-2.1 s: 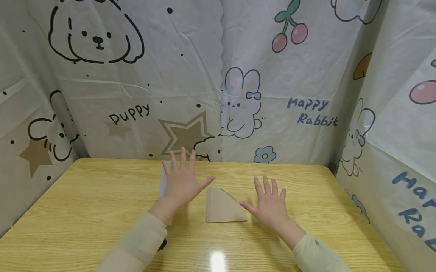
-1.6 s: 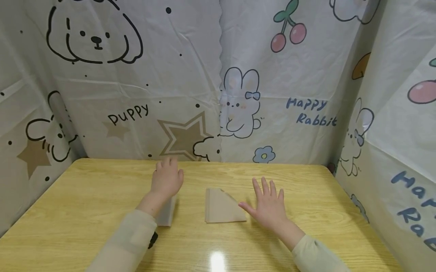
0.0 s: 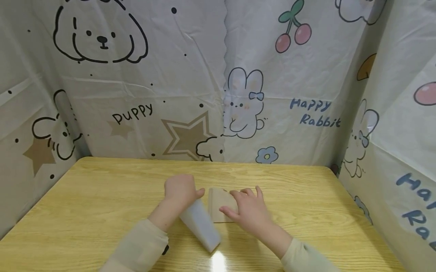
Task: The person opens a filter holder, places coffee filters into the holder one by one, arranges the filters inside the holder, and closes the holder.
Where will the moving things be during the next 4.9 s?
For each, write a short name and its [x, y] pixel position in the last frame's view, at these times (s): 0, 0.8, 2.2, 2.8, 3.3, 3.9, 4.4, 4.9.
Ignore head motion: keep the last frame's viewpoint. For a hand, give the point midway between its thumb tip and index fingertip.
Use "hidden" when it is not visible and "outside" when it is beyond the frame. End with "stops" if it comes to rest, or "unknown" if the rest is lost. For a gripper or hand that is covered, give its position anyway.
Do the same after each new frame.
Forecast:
white filter holder with translucent hinged lid: [198, 221] [208, 225] [206, 224] [204, 223] [200, 220] [199, 219] [193, 217] [186, 215]
left hand: [193, 191] [205, 198] [195, 211] [189, 211] [184, 209] [190, 203] [181, 203] [173, 203]
right hand: [221, 198] [208, 214] [195, 202] [198, 198] [202, 195] [204, 194] [211, 194] [215, 196]

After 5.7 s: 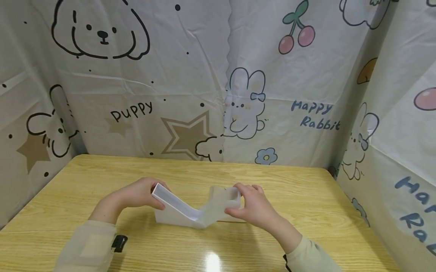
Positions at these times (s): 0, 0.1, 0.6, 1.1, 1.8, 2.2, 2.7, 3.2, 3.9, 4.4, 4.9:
brown paper coffee filter: [225, 206] [225, 206] [225, 206] [232, 205] [238, 204] [244, 194] [242, 162] [233, 158] [212, 164] [204, 171] [197, 178]

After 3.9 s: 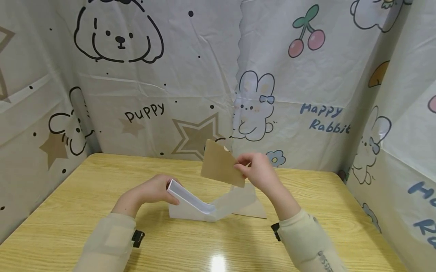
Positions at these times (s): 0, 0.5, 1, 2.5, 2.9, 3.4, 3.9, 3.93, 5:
brown paper coffee filter: [221, 165] [213, 171] [206, 177] [195, 194] [192, 197] [189, 199] stops
right hand: [229, 166] [221, 171] [214, 177] [204, 191] [203, 193] [201, 197] [202, 190] [203, 188] [252, 193]

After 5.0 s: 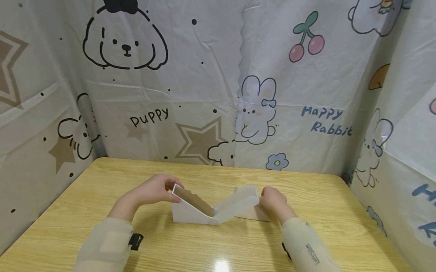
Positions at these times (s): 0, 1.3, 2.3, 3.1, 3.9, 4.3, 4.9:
brown paper coffee filter: [250, 208] [258, 194] [258, 176] [247, 164] [224, 173] [217, 179] [209, 184]
right hand: [256, 196] [260, 186] [261, 169] [254, 161] [233, 168] [225, 173] [217, 180]

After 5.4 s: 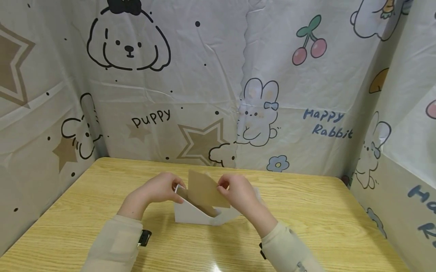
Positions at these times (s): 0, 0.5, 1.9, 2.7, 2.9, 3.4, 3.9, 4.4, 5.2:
brown paper coffee filter: [206, 191] [203, 200] [197, 205] stops
brown paper coffee filter: [257, 213] [257, 213] [257, 213] [257, 213] [257, 213] [255, 210] [254, 210] [252, 198] [259, 175]
right hand: [214, 187] [210, 194] [205, 202] [249, 168] [254, 178] [257, 201] [259, 203] [258, 190] [263, 172]

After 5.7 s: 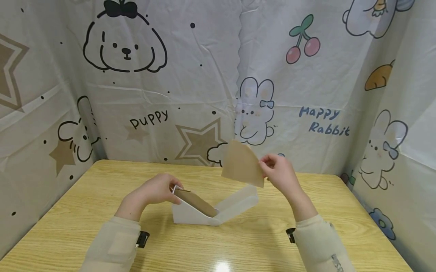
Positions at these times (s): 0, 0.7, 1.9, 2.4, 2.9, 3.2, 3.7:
brown paper coffee filter: [242, 165] [220, 173] [206, 186] [202, 195] [198, 199] [197, 201] [196, 203]
right hand: [253, 163] [233, 170] [218, 181] [215, 189] [211, 194] [209, 197] [207, 202]

